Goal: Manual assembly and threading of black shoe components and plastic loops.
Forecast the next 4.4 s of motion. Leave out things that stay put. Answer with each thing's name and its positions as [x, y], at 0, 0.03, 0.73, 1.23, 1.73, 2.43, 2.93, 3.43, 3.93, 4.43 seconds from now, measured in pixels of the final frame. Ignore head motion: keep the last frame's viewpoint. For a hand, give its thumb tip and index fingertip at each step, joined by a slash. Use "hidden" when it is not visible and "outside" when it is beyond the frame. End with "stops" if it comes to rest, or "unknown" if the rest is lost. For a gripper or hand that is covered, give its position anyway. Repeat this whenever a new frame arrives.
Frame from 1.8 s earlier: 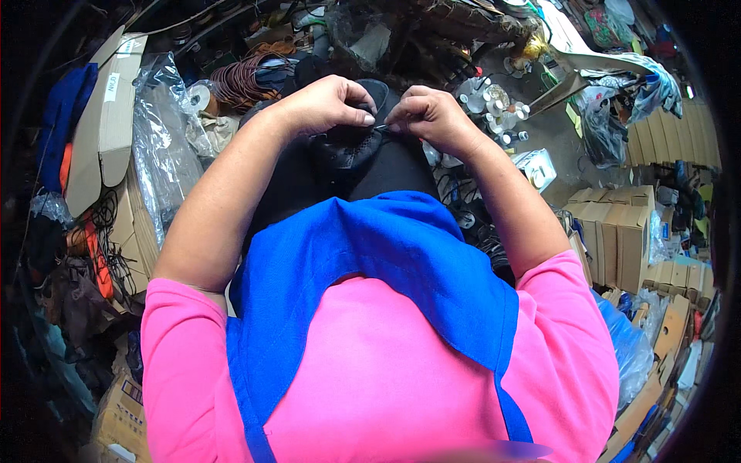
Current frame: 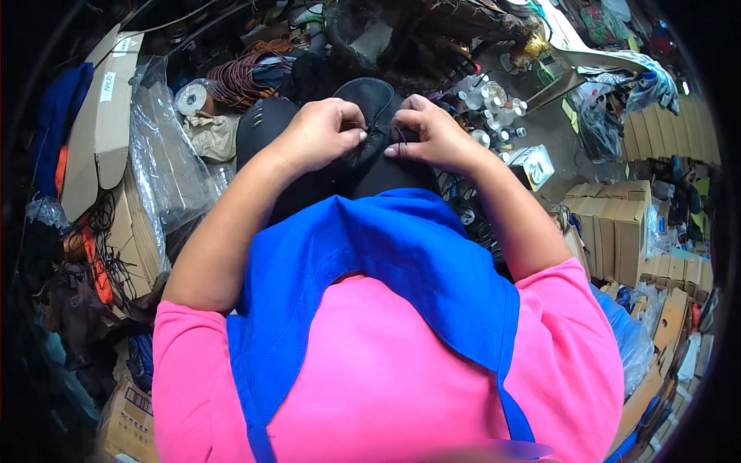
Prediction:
silver sewing needle: hidden hidden hidden hidden hidden [408, 121] [388, 121] [384, 119] [396, 121] [373, 121]
black thread: [395, 139] [396, 136] [339, 119] [392, 128] [392, 128] [398, 133] [394, 133] hidden hidden hidden
left hand: [359, 136]/[353, 128] [356, 136]/[351, 129] [246, 56]/[240, 86] [308, 148]/[302, 113] [354, 152]/[357, 131] [378, 107]/[382, 93] [367, 114]/[383, 104] [366, 122]/[386, 105] [372, 123]/[392, 106] [336, 94]/[358, 76]
right hand: [391, 146]/[398, 132] [394, 136]/[402, 126] [442, 156]/[453, 156] [463, 129]/[458, 94] [376, 100]/[400, 86] [425, 135]/[418, 130] [416, 129]/[398, 119] [407, 126]/[391, 116] [409, 125]/[397, 122] [397, 131]/[386, 118]

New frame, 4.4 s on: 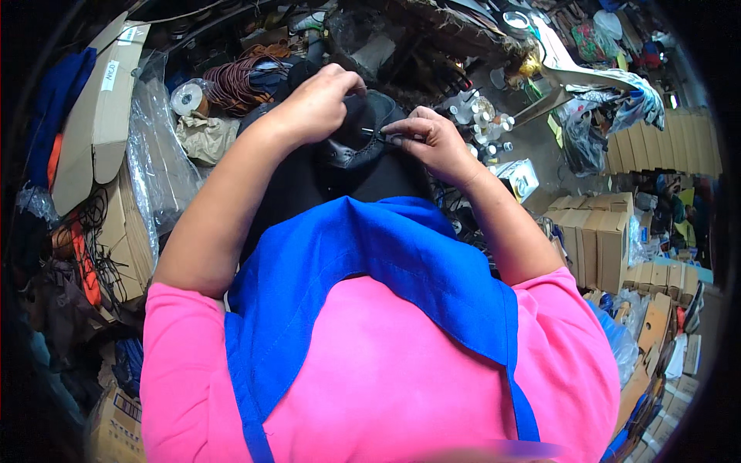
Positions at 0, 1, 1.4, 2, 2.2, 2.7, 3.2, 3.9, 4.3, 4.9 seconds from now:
silver sewing needle: [373, 132] [382, 133] hidden hidden hidden hidden hidden [293, 135] hidden hidden
silver sewing needle: hidden [367, 132] [376, 132] [375, 134] [389, 129] [403, 128] hidden hidden hidden [385, 124]
black thread: hidden hidden hidden hidden [362, 131] [385, 131] [374, 130] [357, 129] [296, 121] hidden
left hand: [339, 104]/[361, 88] [343, 134]/[357, 127] [354, 135]/[368, 125] [359, 135]/[359, 129] [345, 135]/[344, 130] [358, 132]/[362, 124] [342, 133]/[345, 128] [271, 131]/[272, 127] unknown
right hand: [396, 143]/[386, 130] [402, 137]/[386, 130] [400, 144]/[385, 132] [381, 135]/[385, 131] [398, 132]/[405, 129] [428, 111]/[435, 111] [401, 136]/[396, 131] [413, 145]/[407, 138] [538, 205]/[538, 200] [401, 127]/[398, 120]

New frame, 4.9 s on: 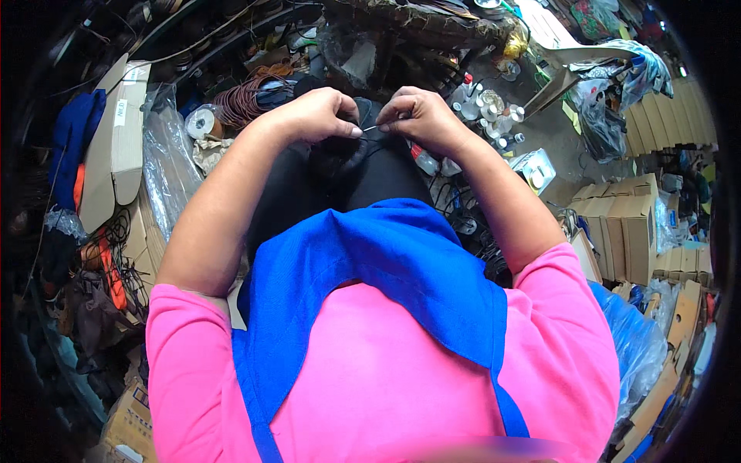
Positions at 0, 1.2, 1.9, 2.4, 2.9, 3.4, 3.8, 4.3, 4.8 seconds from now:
silver sewing needle: [370, 128] [362, 144] hidden hidden hidden hidden hidden hidden [365, 137]
black thread: hidden hidden [382, 148] [318, 127] [324, 136] [381, 142] [381, 142] [373, 153] [373, 149]
left hand: [351, 138]/[349, 125] [350, 148]/[368, 138] [343, 147]/[340, 136] [258, 96]/[266, 116] [263, 79]/[255, 110] [348, 170]/[338, 146] [355, 171]/[347, 157] [366, 132]/[364, 114] [348, 131]/[357, 123]
right hand: [387, 129]/[383, 122] [388, 151]/[376, 147] [380, 151]/[385, 136] [385, 148]/[382, 129] [443, 99]/[449, 133] [405, 121]/[401, 92] [358, 125]/[376, 111] [383, 155]/[396, 157] [392, 143]/[379, 136]

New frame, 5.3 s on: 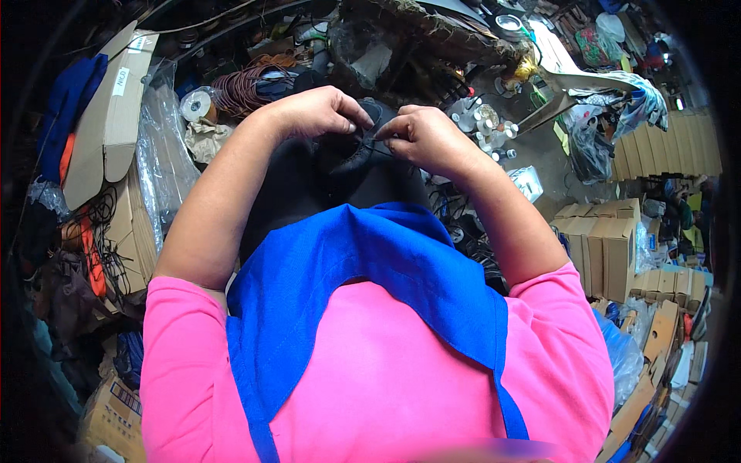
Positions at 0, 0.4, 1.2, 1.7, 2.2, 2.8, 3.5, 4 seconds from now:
silver sewing needle: hidden hidden hidden hidden hidden [334, 148] [349, 147] [358, 143]
left hand: [349, 133]/[371, 128] [358, 136]/[372, 124] [356, 136]/[371, 120] [360, 140]/[374, 124] [356, 134]/[374, 119] [318, 154]/[327, 143] [336, 153]/[346, 147] [333, 146]/[343, 138]
right hand: [396, 142]/[384, 135] [392, 142]/[382, 136] [391, 141]/[380, 132] [388, 147]/[381, 139] [382, 146]/[378, 136] [388, 168]/[372, 145] [395, 165]/[378, 146] [397, 144]/[378, 140]

